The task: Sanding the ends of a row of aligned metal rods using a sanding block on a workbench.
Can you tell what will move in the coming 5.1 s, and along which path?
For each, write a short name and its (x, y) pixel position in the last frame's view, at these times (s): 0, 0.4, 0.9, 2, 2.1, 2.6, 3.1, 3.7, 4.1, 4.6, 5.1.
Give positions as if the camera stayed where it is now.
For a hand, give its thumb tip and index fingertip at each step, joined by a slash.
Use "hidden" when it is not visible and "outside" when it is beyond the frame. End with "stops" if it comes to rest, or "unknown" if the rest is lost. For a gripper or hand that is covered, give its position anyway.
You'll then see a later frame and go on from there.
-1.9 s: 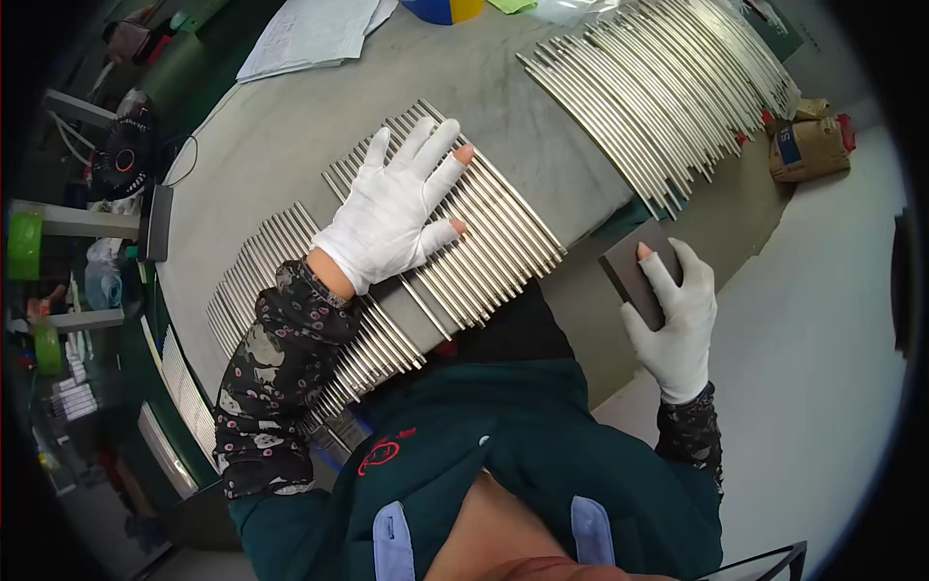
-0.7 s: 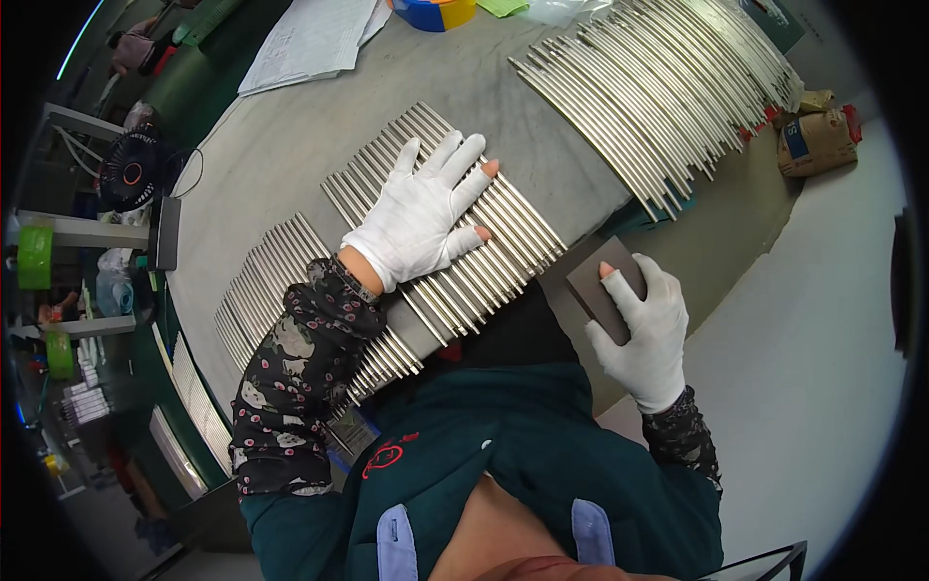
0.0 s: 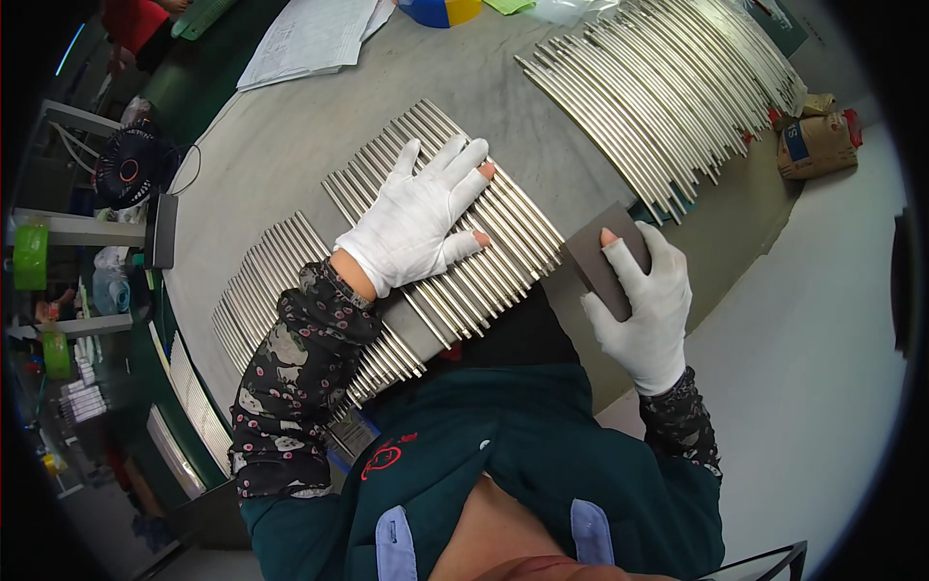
dark gray sanding block: (607, 259) (555, 207) (622, 269) (573, 231) (604, 256) (620, 259) (616, 257) (587, 229) (564, 206) (606, 248) (624, 266)
right hand: (591, 297)/(606, 240) (553, 244)/(552, 187) (615, 307)/(620, 252) (569, 269)/(568, 212) (597, 292)/(603, 237) (608, 293)/(622, 237) (602, 295)/(615, 237) (580, 266)/(580, 207) (562, 241)/(559, 185) (600, 288)/(602, 229) (616, 306)/(617, 250)

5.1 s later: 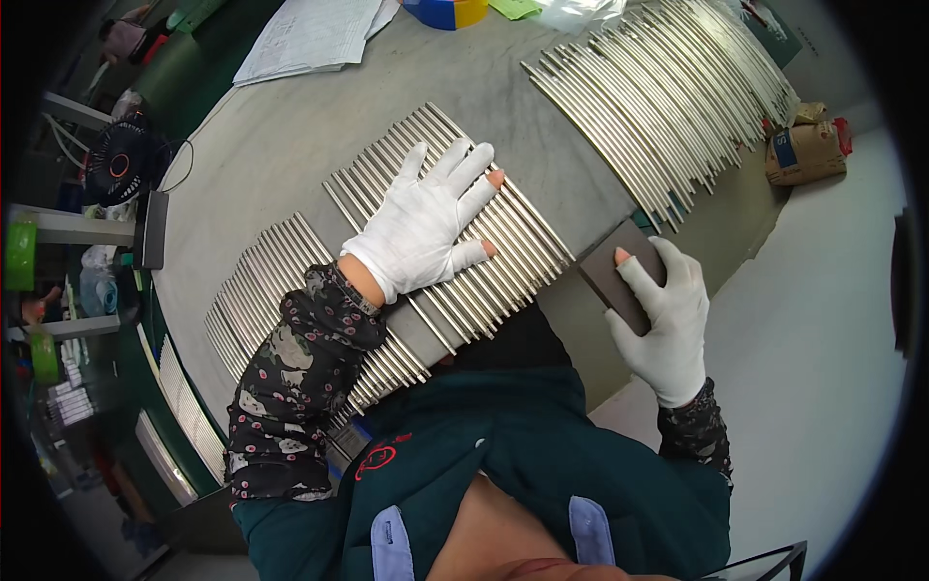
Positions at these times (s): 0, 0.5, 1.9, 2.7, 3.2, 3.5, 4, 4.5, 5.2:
dark gray sanding block: (623, 273) (615, 248) (640, 265) (626, 263) (582, 239) (587, 246) (626, 284) (616, 277) (615, 289)
left hand: (491, 250)/(495, 172) (496, 236)/(495, 159) (508, 224)/(513, 154) (502, 227)/(510, 157) (510, 230)/(514, 157) (510, 238)/(511, 161) unknown
right hand: (614, 312)/(617, 258) (605, 288)/(617, 233) (625, 300)/(642, 248) (612, 302)/(626, 247) (572, 272)/(579, 219) (583, 281)/(583, 226) (613, 322)/(627, 270) (601, 313)/(618, 261) (607, 327)/(615, 274)

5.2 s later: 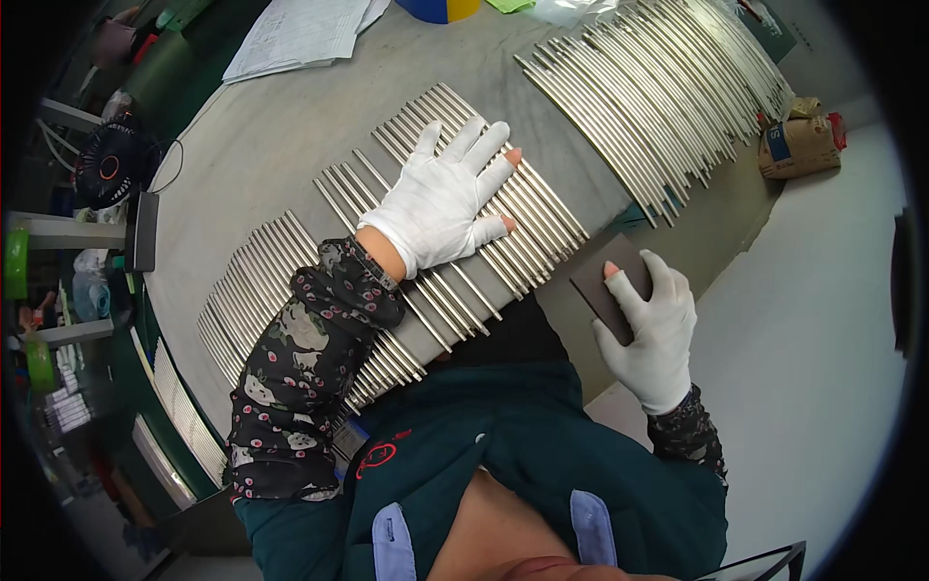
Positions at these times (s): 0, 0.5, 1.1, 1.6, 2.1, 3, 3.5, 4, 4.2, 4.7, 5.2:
dark gray sanding block: (613, 286) (595, 277) (617, 284) hidden hidden (610, 281) (608, 268) (544, 210) (623, 279) (601, 262) (584, 253)
row of shiny metal rods: (453, 215) (450, 218) (446, 223) (444, 222) (441, 222) stops
right hand: (604, 323)/(612, 271) (584, 315)/(595, 261) (605, 319)/(618, 271) unknown

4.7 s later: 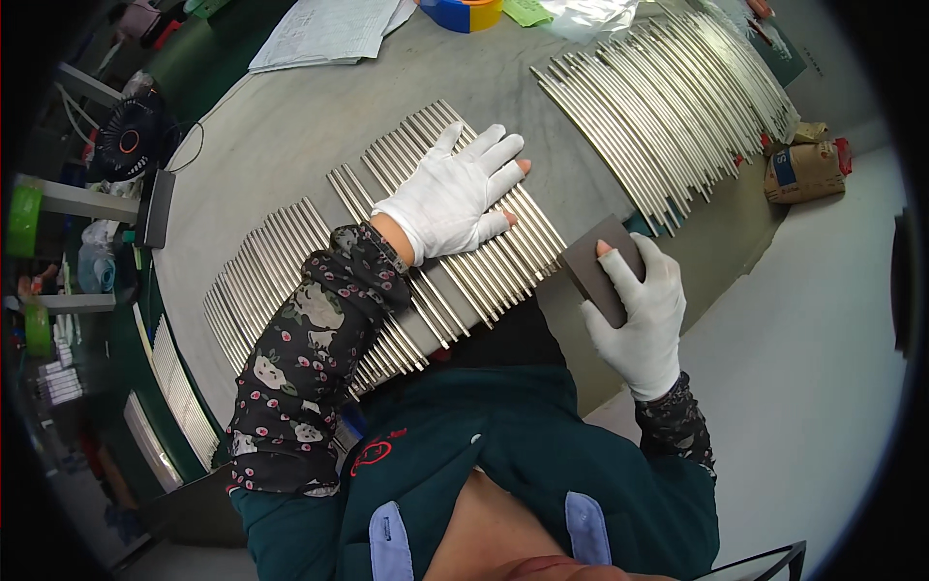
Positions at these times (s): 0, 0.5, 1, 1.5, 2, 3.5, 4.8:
dark gray sanding block: (602, 269) (587, 260) (584, 261) (550, 229) (580, 261) (625, 274) (612, 284)
left hand: (509, 218)/(516, 161) (500, 222)/(510, 166) (489, 221)/(513, 169) (488, 221)/(512, 169) (490, 220)/(511, 168) (403, 291)/(417, 214) (365, 200)/(348, 147)
right hand: (590, 304)/(604, 251) (575, 292)/(585, 239) (575, 300)/(584, 244) (551, 268)/(554, 213) (566, 286)/(571, 234) (607, 307)/(626, 252) (596, 317)/(611, 259)

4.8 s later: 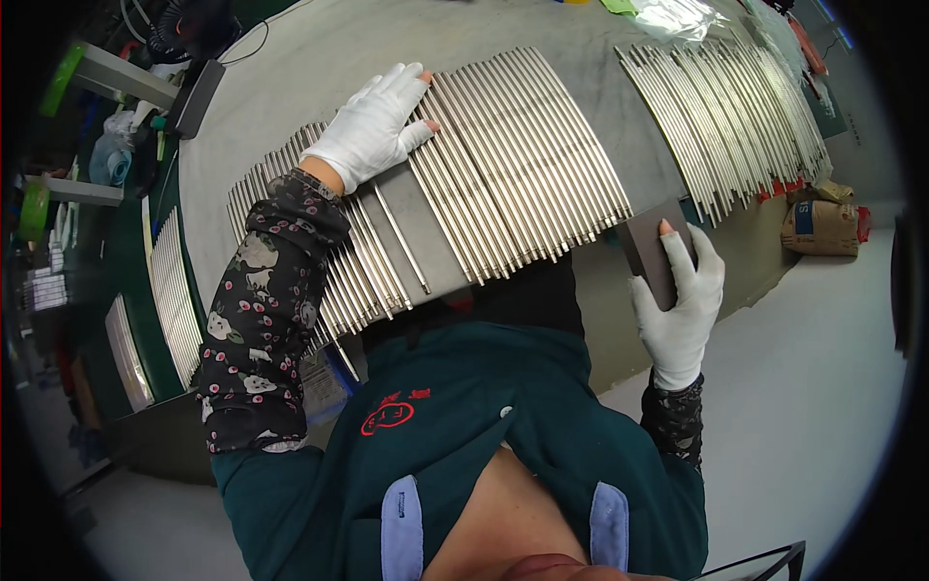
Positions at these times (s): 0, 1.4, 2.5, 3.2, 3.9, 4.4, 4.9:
dark gray sanding block: (659, 253) (571, 279) (664, 227) (663, 237) (636, 244) (590, 264) (544, 239)
left hand: (429, 124)/(423, 72) (580, 191)/(596, 141) (596, 183)/(609, 134) (451, 139)/(458, 81) (437, 201)/(461, 132) (443, 196)/(469, 129) (454, 196)/(476, 130)
right hand: (636, 284)/(664, 227) (578, 305)/(593, 252) (649, 256)/(675, 207) (644, 266)/(668, 210) (622, 276)/(640, 219) (577, 302)/(593, 240) (532, 278)/(542, 217)

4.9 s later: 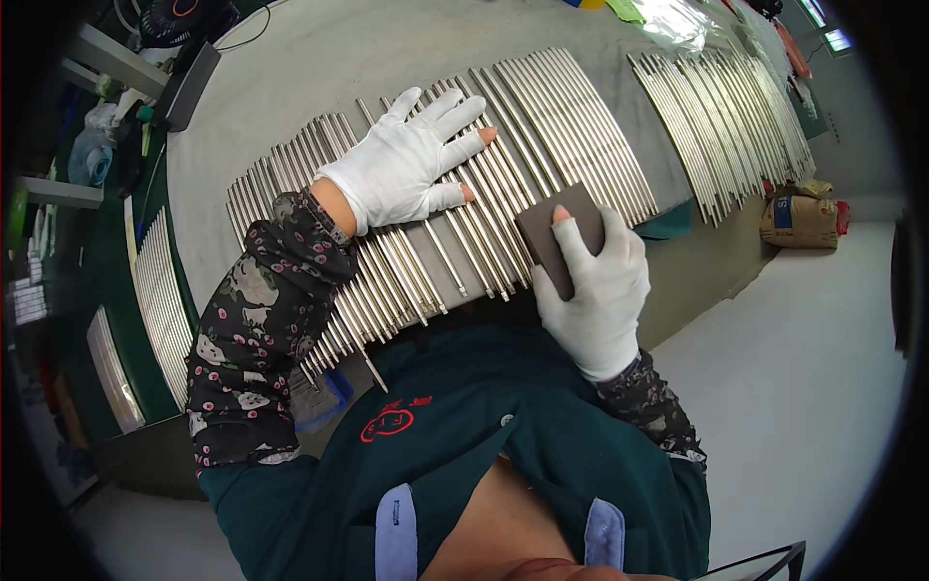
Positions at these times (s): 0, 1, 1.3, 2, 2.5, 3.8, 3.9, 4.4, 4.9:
dark gray sanding block: (562, 238) (562, 264) (566, 269) (605, 293) (600, 286) (656, 260) (654, 259) (620, 269) (586, 256)
right hand: (547, 277)/(562, 217) (545, 294)/(557, 234) (549, 292)/(558, 234) (588, 333)/(607, 279) (584, 327)/(603, 270) (632, 289)/(668, 239) (628, 288)/(664, 237) (600, 304)/(630, 247) (566, 290)/(588, 233)

